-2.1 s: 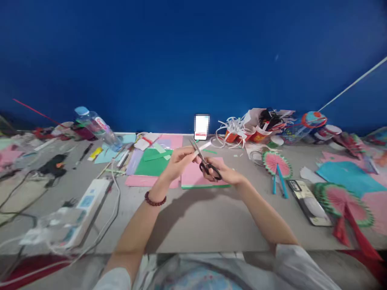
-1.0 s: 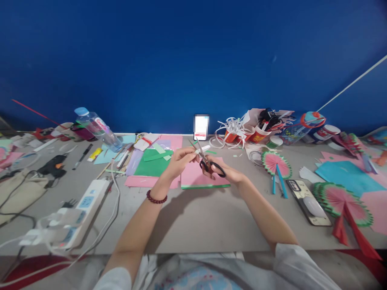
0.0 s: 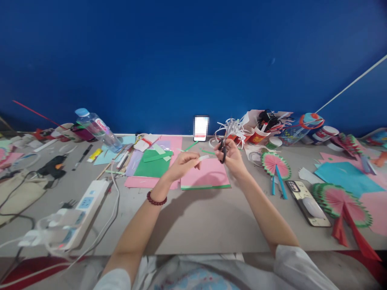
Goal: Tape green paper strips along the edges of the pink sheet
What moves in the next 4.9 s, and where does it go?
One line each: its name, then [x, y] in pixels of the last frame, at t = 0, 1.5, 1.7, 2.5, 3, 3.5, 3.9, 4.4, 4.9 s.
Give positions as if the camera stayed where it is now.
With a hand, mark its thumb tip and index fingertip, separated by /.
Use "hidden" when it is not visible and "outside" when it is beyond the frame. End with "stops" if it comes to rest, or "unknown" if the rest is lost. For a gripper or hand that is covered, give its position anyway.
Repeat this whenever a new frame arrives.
black-handled scissors: [224, 146] [221, 155] [221, 156] hidden hidden hidden hidden hidden hidden
light green paper strip: [204, 157] [187, 155] [188, 158] [203, 161] [204, 163] [205, 165] [206, 165] [203, 159] [203, 159]
left hand: [200, 160]/[198, 171] [185, 152]/[186, 157] [190, 154]/[189, 159] [205, 163]/[200, 161] [206, 161]/[204, 164] [203, 161]/[203, 164] stops
right hand: [213, 152]/[222, 146] [221, 160]/[223, 158] [221, 160]/[224, 157] [205, 159]/[205, 160] [205, 160]/[206, 161] [205, 160]/[205, 156] [206, 161]/[206, 155] [207, 159]/[205, 160] [206, 159]/[203, 160]

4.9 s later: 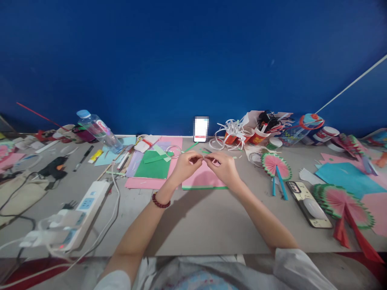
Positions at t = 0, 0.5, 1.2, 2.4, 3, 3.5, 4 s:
light green paper strip: [203, 160] [205, 161] [207, 161] [193, 149] [200, 163] [203, 164] [203, 165]
left hand: [202, 160]/[204, 162] [202, 161]/[205, 165] [204, 159]/[206, 162] [189, 147]/[188, 152] [199, 160]/[199, 164] [200, 162]/[201, 166] [200, 164]/[201, 167]
right hand: [206, 160]/[203, 161] [208, 161]/[202, 163] [209, 156]/[208, 158] [236, 133]/[234, 134] [216, 143]/[212, 145] [206, 160]/[204, 159] [206, 162]/[203, 161]

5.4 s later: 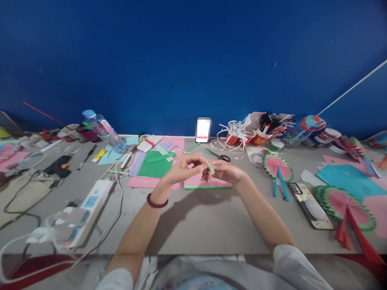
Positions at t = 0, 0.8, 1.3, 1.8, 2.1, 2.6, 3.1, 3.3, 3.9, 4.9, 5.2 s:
light green paper strip: [211, 168] [215, 185] [219, 187] [218, 187] [218, 187] [220, 187] stops
left hand: [208, 167]/[208, 171] [206, 185]/[210, 187] [210, 194]/[213, 195] [209, 194]/[213, 193] [209, 193]/[213, 192] [210, 194]/[217, 187] stops
right hand: [212, 167]/[209, 175] [220, 182]/[226, 184] [220, 185]/[225, 186] [220, 185]/[225, 187] [220, 185]/[224, 187] [218, 186]/[224, 187] [220, 187]/[224, 188] [224, 188]/[222, 188] [233, 186]/[227, 180] stops

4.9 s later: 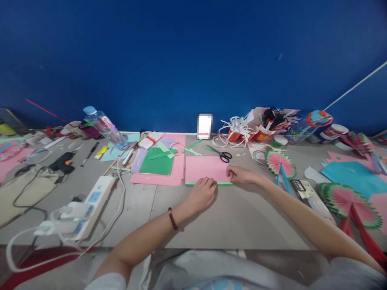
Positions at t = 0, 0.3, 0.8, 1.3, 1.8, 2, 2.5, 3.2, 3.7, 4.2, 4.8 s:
pink sheet with green edging: [208, 170] [208, 170] [208, 170] [208, 170] [208, 170] [208, 170] [208, 170] [209, 172] [221, 194] [209, 203] [203, 220]
light green paper strip: [222, 182] [222, 182] [222, 182] [222, 182] [222, 182] [222, 182] [222, 182] [221, 187] [214, 214] [189, 190] [184, 199]
left hand: [212, 192]/[217, 184] [212, 192]/[217, 185] [212, 192]/[217, 185] [214, 191]/[217, 187] [213, 191]/[216, 188] [214, 193]/[218, 184] [218, 197]/[221, 185] [216, 196]/[219, 190] [206, 211]/[211, 211] [179, 229]/[176, 248] [181, 225]/[179, 234]
right hand: [235, 182]/[229, 177] [235, 182]/[228, 178] [240, 177]/[236, 177] [222, 195]/[214, 182] [236, 196]/[229, 182] [236, 195]/[229, 183] [234, 195]/[227, 186] [227, 198]/[219, 190] [231, 193]/[225, 185] [219, 220]/[214, 206] [215, 244]/[205, 229]

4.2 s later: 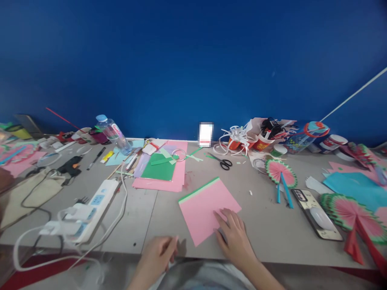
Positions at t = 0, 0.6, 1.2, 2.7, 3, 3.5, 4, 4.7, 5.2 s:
pink sheet with green edging: [209, 209] [202, 226] [205, 185] stops
light green paper strip: [189, 196] [184, 205] [194, 171] [190, 169] stops
dark green paper strip: [197, 151] [197, 151] [197, 151] [194, 151] [195, 150] [188, 168] [188, 170] [194, 176] [194, 176]
left hand: [178, 235]/[175, 256] [181, 231]/[179, 241] [188, 180]/[189, 175] [201, 185]/[202, 175] [201, 185]/[202, 175] [194, 170]/[195, 170] [195, 172]/[191, 181] [198, 175]/[195, 172] [197, 174]/[199, 177]
right hand: [219, 229]/[215, 213] [214, 254]/[205, 237] [214, 206]/[210, 193] [199, 151]/[198, 152] [205, 147]/[203, 147] [200, 171]/[199, 174] [197, 176]/[198, 176] [195, 157]/[189, 156] [185, 157]/[183, 158]

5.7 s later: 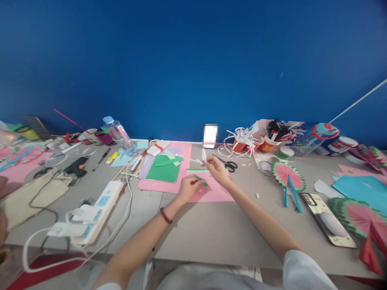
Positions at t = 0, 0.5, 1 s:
thin white tape roll: [204, 156] [204, 176] [205, 178]
left hand: [205, 180]/[205, 183] [208, 186]/[208, 189] [209, 187]/[210, 190]
right hand: [206, 163]/[206, 163] [210, 176]/[208, 176] [212, 177]/[209, 172]

